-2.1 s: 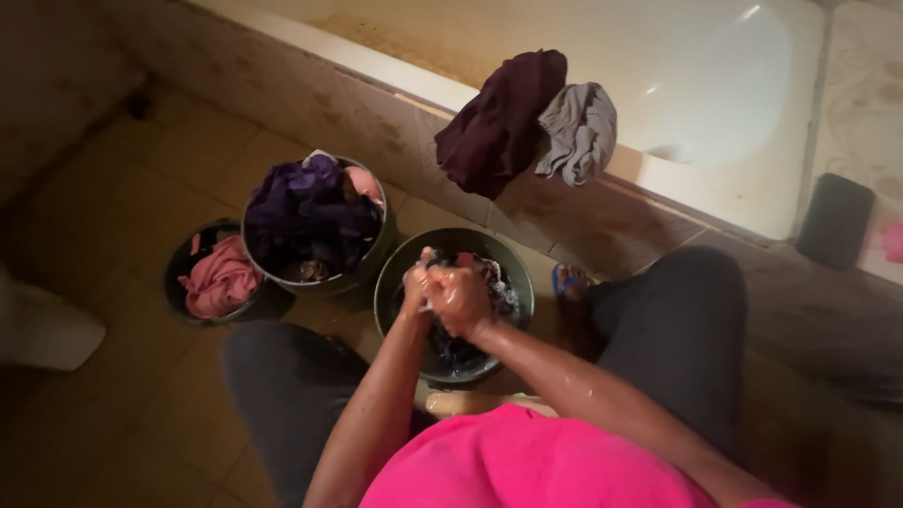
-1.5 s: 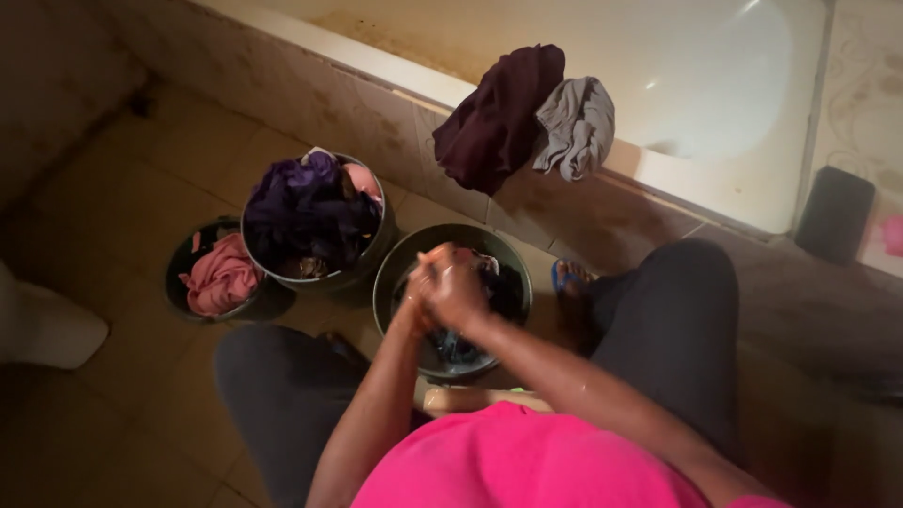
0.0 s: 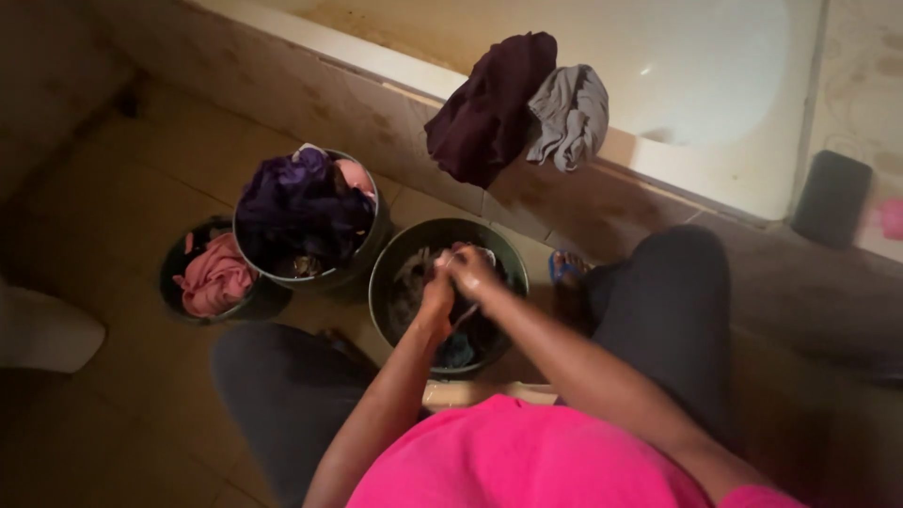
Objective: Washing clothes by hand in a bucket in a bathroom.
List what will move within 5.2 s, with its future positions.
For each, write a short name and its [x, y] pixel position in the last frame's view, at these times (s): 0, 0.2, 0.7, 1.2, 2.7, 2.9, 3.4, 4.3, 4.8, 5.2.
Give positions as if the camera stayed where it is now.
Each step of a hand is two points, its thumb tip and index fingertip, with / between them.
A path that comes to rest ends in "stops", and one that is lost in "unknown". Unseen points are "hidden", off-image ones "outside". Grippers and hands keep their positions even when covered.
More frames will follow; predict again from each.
dark wet garment with striped trim: [459, 308] [458, 299] [458, 297] [452, 300] [462, 287] [453, 300] [458, 296] [454, 299] [449, 310] [474, 310]
left hand: [437, 263]/[457, 277] [425, 261]/[442, 277] [451, 269]/[459, 278] [449, 267]/[460, 277] [431, 269]/[440, 265] [434, 259]/[446, 264] [427, 260]/[448, 266] [403, 263]/[434, 269] [432, 258]/[442, 262] [465, 255]/[472, 271]
right hand: [446, 256]/[458, 263] [414, 290]/[427, 281] [451, 262]/[452, 266] [434, 271]/[446, 274] [401, 298]/[412, 290] [449, 250]/[452, 263] [397, 292]/[410, 296] [413, 302]/[415, 280] [428, 277]/[446, 278] [468, 246]/[464, 261]

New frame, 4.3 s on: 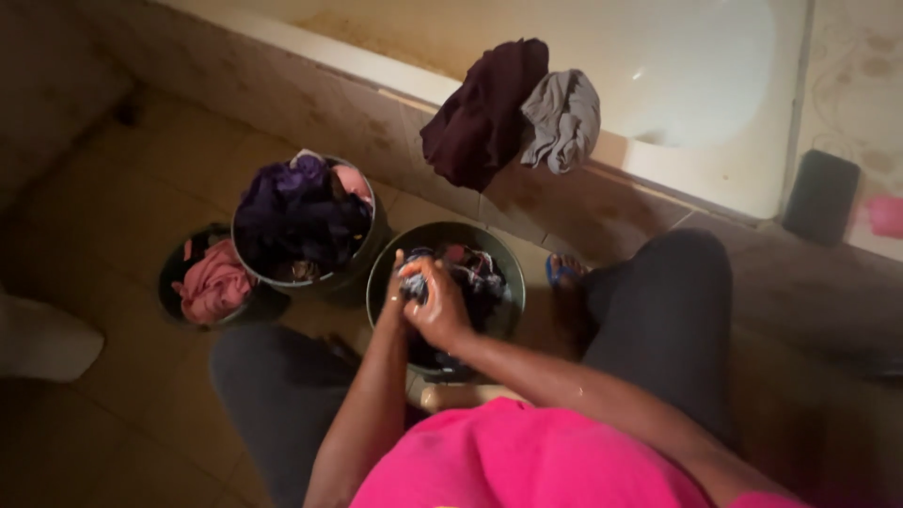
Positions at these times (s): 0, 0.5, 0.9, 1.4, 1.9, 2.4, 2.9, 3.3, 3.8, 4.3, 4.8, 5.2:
dark wet garment with striped trim: [450, 294] [445, 305] [470, 304] [454, 298] [440, 298] [448, 307] [449, 295] [453, 302] [441, 293] [461, 310] [456, 304] [446, 310]
left hand: [399, 259]/[429, 264] [428, 253]/[438, 257] [460, 249]/[467, 265] [446, 265]/[431, 264] [413, 263]/[425, 264] [443, 263]/[456, 273] [414, 265]/[430, 268] [441, 255]/[449, 270] [409, 258]/[423, 260] [439, 262]/[444, 274] [454, 256]/[463, 259] [425, 256]/[437, 278]
right hand: [409, 297]/[411, 275] [424, 272]/[442, 273] [463, 241]/[460, 256] [486, 238]/[474, 244] [391, 279]/[407, 273] [440, 253]/[445, 268] [392, 286]/[410, 285] [447, 244]/[456, 254] [389, 300]/[408, 281] [445, 252]/[445, 261] [456, 245]/[457, 264] [420, 265]/[427, 268]

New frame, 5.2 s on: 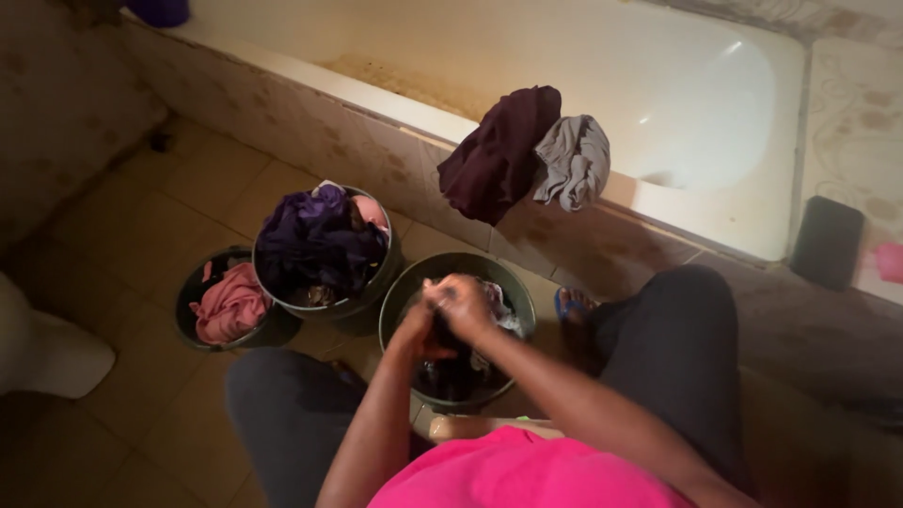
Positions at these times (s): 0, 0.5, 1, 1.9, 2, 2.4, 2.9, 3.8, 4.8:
dark wet garment with striped trim: [450, 339] [456, 329] [457, 336] [450, 323] [450, 323] [445, 327] [449, 339] [445, 313] [433, 322]
left hand: [430, 286]/[441, 307] [429, 286]/[446, 298] [424, 297]/[446, 306] [407, 295]/[426, 302] [419, 295]/[431, 299] [429, 289]/[447, 303] [434, 286]/[447, 295] [407, 263]/[422, 261] [395, 261]/[404, 257]
right hand: [427, 293]/[432, 297] [419, 303]/[415, 311] [426, 298]/[441, 310] [403, 321]/[411, 318] [422, 312]/[428, 319] [436, 298]/[436, 299] [442, 294]/[444, 298] [438, 269]/[431, 276] [439, 292]/[440, 270]

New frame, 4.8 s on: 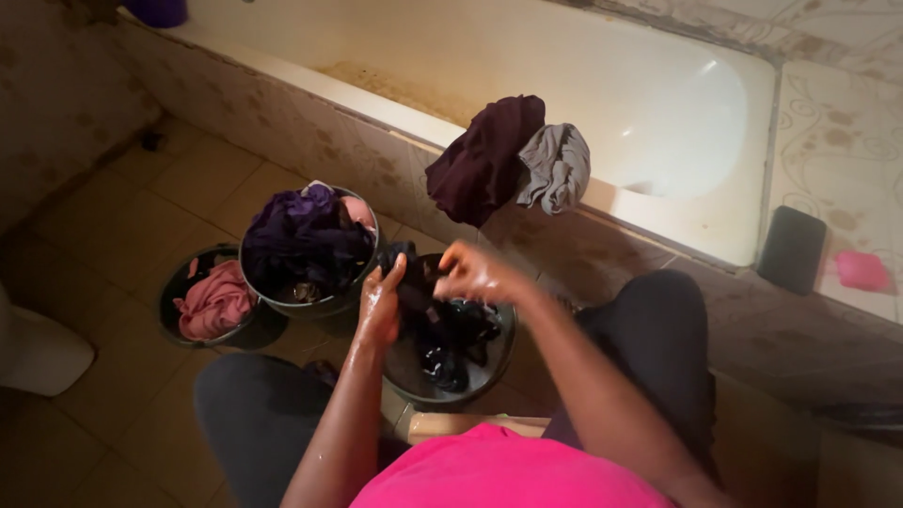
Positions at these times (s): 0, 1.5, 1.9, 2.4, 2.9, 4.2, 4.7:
dark wet garment with striped trim: [435, 319] [446, 270] [440, 343] [446, 355] [442, 367] [441, 342] [463, 350]
left hand: [400, 258]/[408, 255] [412, 249]/[419, 237] [427, 335]/[417, 323] [435, 345]/[428, 339] [431, 337]/[426, 335] [422, 314]/[446, 327] [447, 307]/[452, 319]
right hand: [442, 290]/[443, 269] [508, 191]/[483, 184] [452, 338]/[454, 320] [454, 359]/[459, 353] [453, 359]/[455, 361] [429, 321]/[435, 301] [459, 300]/[455, 323]

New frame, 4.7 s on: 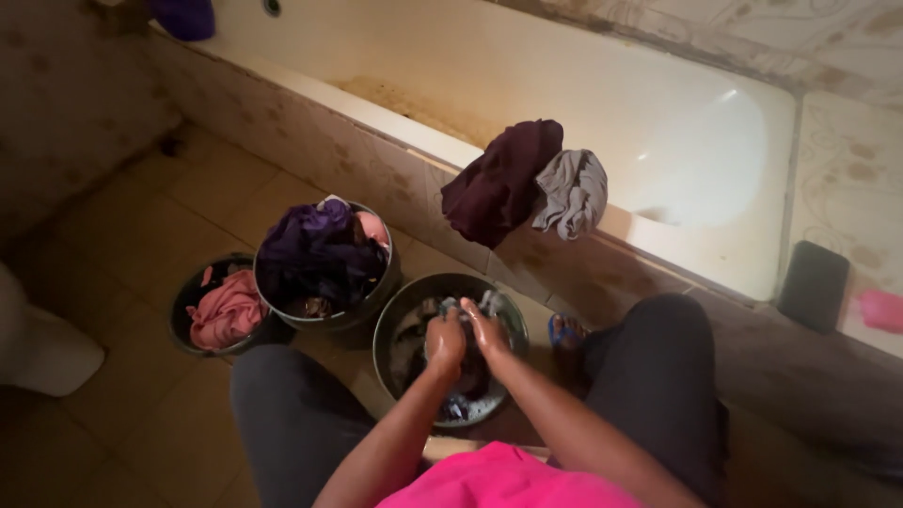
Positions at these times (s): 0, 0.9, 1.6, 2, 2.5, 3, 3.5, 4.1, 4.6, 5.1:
dark wet garment with striped trim: [466, 353] [465, 357] [467, 361] [464, 352] [451, 355] [456, 352] [468, 348] [451, 338] [450, 333] [446, 333]
left hand: [451, 310]/[455, 322] [458, 312]/[462, 317] [455, 296]/[468, 309] [455, 303]/[451, 310] [442, 304]/[457, 311] [431, 304]/[454, 319] [462, 308]/[461, 316] [436, 288]/[449, 292] [431, 294]/[435, 313] [443, 289]/[448, 297]
right hand: [463, 304]/[458, 326] [461, 313]/[464, 312] [466, 294]/[464, 316] [470, 282]/[455, 295] [426, 320]/[429, 321] [434, 327]/[442, 324] [461, 300]/[468, 313] [422, 319]/[436, 307] [438, 301]/[446, 292] [417, 325]/[446, 316]

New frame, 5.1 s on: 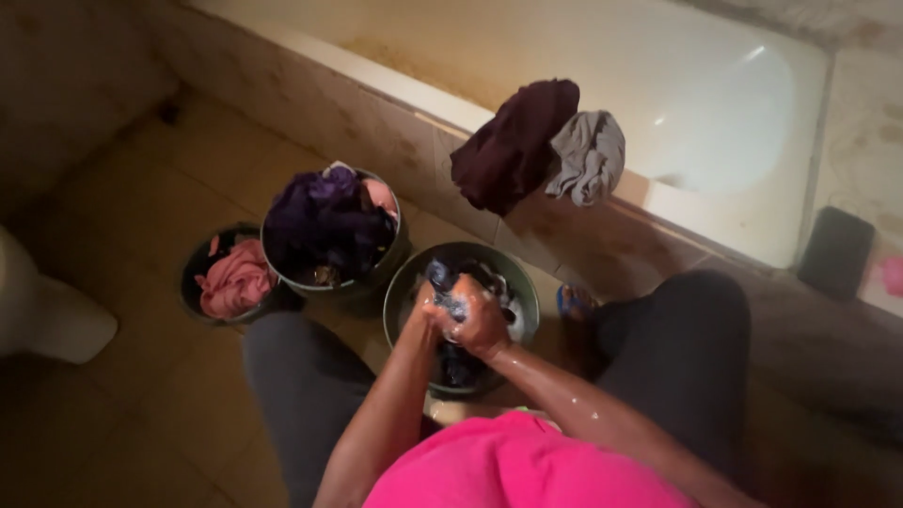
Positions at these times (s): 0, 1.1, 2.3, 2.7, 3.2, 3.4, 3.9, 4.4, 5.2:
dark wet garment with striped trim: [454, 313] [471, 286] hidden [454, 303] [472, 323] [471, 313] [470, 319] [481, 328] [489, 329]
left hand: [450, 268]/[456, 276] [437, 298]/[427, 282] [445, 319]/[436, 301] [436, 308]/[434, 309] [475, 300]/[478, 298] [456, 284]/[473, 301] [443, 278]/[459, 282] [454, 287]/[479, 303] [474, 285]/[480, 296]
right hand: [426, 306]/[455, 297] [531, 185]/[516, 197] [484, 332]/[480, 332] [456, 314]/[459, 303] [474, 273]/[470, 292] [465, 291]/[465, 271] [456, 288]/[465, 292] [457, 287]/[464, 280] [474, 275]/[473, 286]

